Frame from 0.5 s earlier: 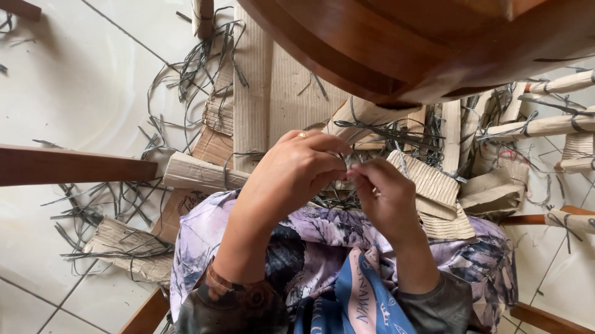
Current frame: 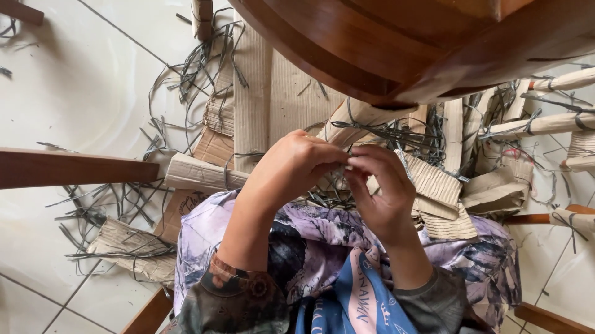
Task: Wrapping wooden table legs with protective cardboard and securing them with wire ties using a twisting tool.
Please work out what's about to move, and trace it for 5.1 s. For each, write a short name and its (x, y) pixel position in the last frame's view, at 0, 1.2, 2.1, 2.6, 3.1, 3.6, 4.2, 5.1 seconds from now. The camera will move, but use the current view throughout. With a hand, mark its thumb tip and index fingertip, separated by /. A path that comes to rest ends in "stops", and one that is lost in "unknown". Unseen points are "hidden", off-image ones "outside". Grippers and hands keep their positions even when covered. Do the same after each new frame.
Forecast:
gray plastic tie strand: (346, 166) (330, 158) (334, 141) (345, 155) (344, 158) (338, 146) (330, 141) (335, 137)
left hand: (340, 168)/(344, 168) (326, 154)/(332, 163) (295, 114)/(300, 134) (328, 134)/(329, 154) (341, 173)/(343, 153) (332, 145)/(332, 145) (329, 151)/(329, 132) (330, 148)/(318, 111)
right hand: (346, 166)/(349, 160) (333, 169)/(332, 162) (362, 159)/(364, 163) (352, 165)/(355, 163) (342, 164)/(343, 161) (331, 156)/(338, 156) (341, 146)/(340, 148) (338, 153)/(338, 149)

